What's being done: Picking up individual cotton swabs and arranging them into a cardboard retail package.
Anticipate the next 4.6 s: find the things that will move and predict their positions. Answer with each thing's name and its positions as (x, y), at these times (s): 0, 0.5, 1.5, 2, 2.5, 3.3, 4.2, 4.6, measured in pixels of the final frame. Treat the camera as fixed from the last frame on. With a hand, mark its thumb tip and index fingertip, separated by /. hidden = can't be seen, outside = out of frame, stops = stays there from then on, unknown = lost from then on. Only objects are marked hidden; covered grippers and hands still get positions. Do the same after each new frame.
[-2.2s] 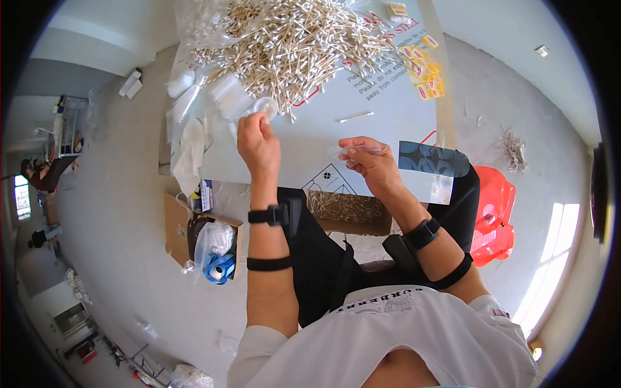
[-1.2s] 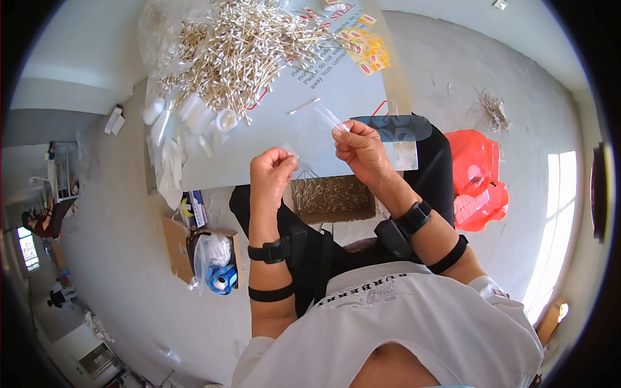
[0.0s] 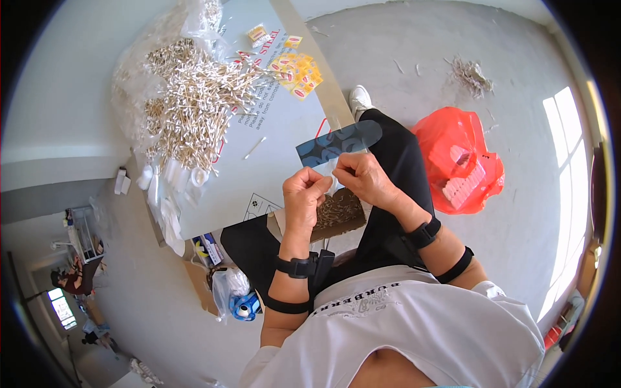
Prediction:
small clear plastic bag: (333, 178) (376, 131) (391, 117) (382, 128) (344, 133) stops
wooden cotton swab: (254, 147) (254, 147) (254, 147) (254, 147) (254, 147) (277, 163) (285, 163) (290, 163)
left hand: (329, 178)/(321, 185) (351, 137)/(350, 137) (366, 119)/(368, 115) (362, 124)/(360, 123) (292, 132)/(282, 120) (250, 147)/(242, 143) (250, 161)/(242, 148) (276, 150)/(277, 147)
right hand: (336, 172)/(347, 175) (371, 152)/(368, 161) (378, 130)/(374, 137) (363, 144)/(368, 153) (365, 163)/(370, 165) (289, 162)/(286, 157) (288, 125)/(283, 117) (295, 165)/(294, 158)

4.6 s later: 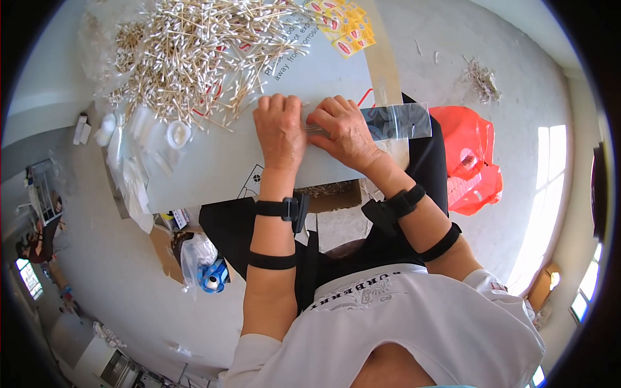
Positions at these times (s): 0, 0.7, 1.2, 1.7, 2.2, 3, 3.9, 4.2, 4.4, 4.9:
bunch of cotton swabs: (310, 127) (314, 126) (295, 135) (305, 133) (311, 134) (313, 130) (312, 127) (309, 126) (308, 126) (310, 134)
left hand: (292, 110)/(296, 107) (290, 116)/(292, 112) (247, 103)/(242, 90) (241, 106)/(241, 102) (281, 117)/(282, 113) (291, 107)/(285, 92) (288, 114)/(291, 110) (274, 110)/(277, 104) stops
right hand: (315, 134)/(317, 125) (321, 139)/(319, 108) (257, 85)/(265, 78) (323, 116)/(327, 117) (310, 91)/(312, 87) (293, 57)/(290, 60) (317, 95)/(316, 93) (322, 99)/(316, 93) (319, 110)/(318, 104) (343, 91)/(347, 90)

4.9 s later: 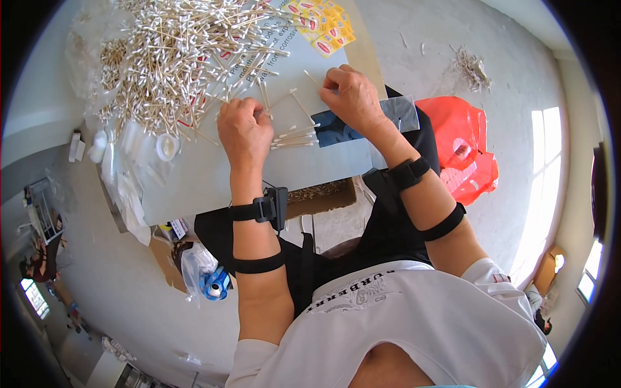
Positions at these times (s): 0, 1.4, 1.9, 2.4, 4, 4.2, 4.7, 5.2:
bunch of cotton swabs: (295, 137) (295, 137) (291, 140) (289, 145) (299, 151) stops
left hand: (256, 112)/(257, 110) (289, 169)/(286, 166) (261, 138)/(261, 133) (266, 135)/(268, 130) (279, 128)/(277, 122) (281, 123)/(281, 117) (280, 131)/(281, 130) (285, 134)/(284, 132)
right hand: (325, 91)/(329, 90) (323, 108)/(325, 103) (312, 146)/(312, 134) (308, 150)/(307, 143) (316, 114)/(328, 98) (312, 112)/(324, 95) (331, 98)/(335, 98) (294, 96)/(297, 95)

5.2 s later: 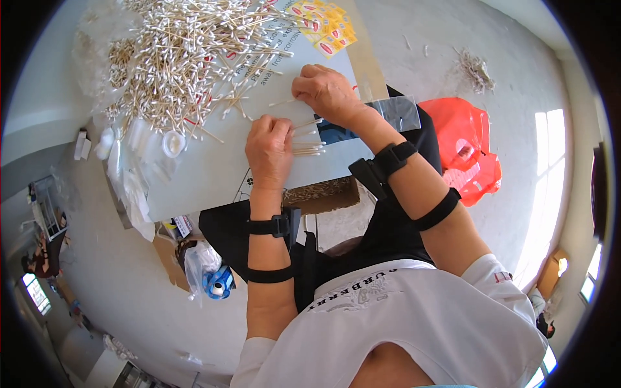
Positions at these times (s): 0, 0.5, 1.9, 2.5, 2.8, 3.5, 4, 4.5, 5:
bunch of cotton swabs: (306, 145) (306, 145) (303, 135) (302, 137) (303, 134) (311, 133) (311, 132) (328, 126) (364, 117)
left hand: (290, 133)/(289, 130) (230, 113)/(226, 103) (290, 115)/(276, 87) (282, 128)/(264, 106) (297, 138)/(275, 107) (312, 147)/(288, 113) (314, 146)/(288, 112) (329, 138)/(299, 106) (364, 129)/(338, 95)
right hand: (299, 95)/(301, 94) (245, 115)/(253, 106) (305, 93)/(304, 91) (315, 117)/(309, 96) (314, 138)/(304, 101) (314, 137)/(312, 106) (327, 130)/(322, 111) (370, 122)/(383, 115) (380, 117)/(382, 119)

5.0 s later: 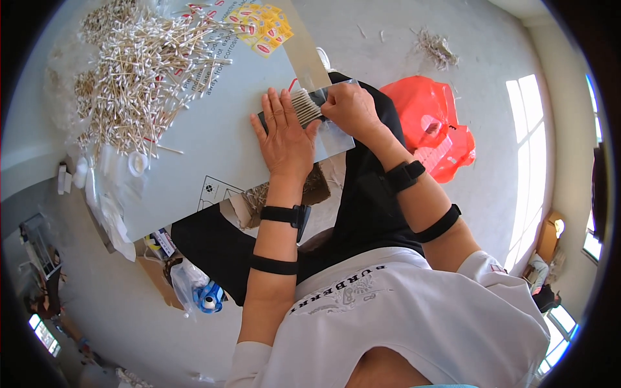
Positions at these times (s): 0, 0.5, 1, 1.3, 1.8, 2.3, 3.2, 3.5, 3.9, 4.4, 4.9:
yellow label card: hidden hidden hidden hidden hidden hidden hidden hidden (252, 54) (288, 92) (303, 114)
bunch of cotton swabs: (302, 107) (312, 110) (311, 105) (314, 105) (318, 104) (312, 110) (319, 106) (322, 106) (322, 112) (321, 106) (321, 106)
left hand: (314, 121)/(282, 92) (323, 128)/(297, 94) (316, 118)/(295, 87) unknown
right hand: (328, 106)/(332, 107) (327, 105)/(332, 107) (327, 103)/(336, 104) (324, 102)/(332, 102) (325, 103)/(332, 101) (362, 79)/(360, 90) (338, 91)/(328, 106) (343, 90)/(333, 105) (343, 94)/(330, 107) (337, 93)/(332, 100) (336, 92)/(332, 98)

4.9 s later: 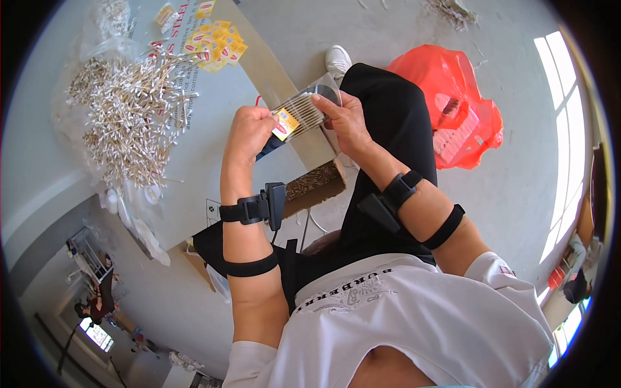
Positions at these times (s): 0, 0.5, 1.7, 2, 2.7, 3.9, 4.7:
yellow label card: (284, 123) (299, 115) (298, 113) (299, 113) (301, 109) stops
left hand: (278, 119)/(276, 129) (294, 107)/(279, 115) (314, 134)/(265, 111) (319, 144)/(269, 121) (324, 136)/(283, 105) stops
right hand: (313, 93)/(311, 100) (312, 96)/(310, 101) (313, 89)/(308, 105) (315, 89)/(309, 106) (338, 109)/(336, 102) (336, 112)/(328, 106) (331, 110)/(323, 100)

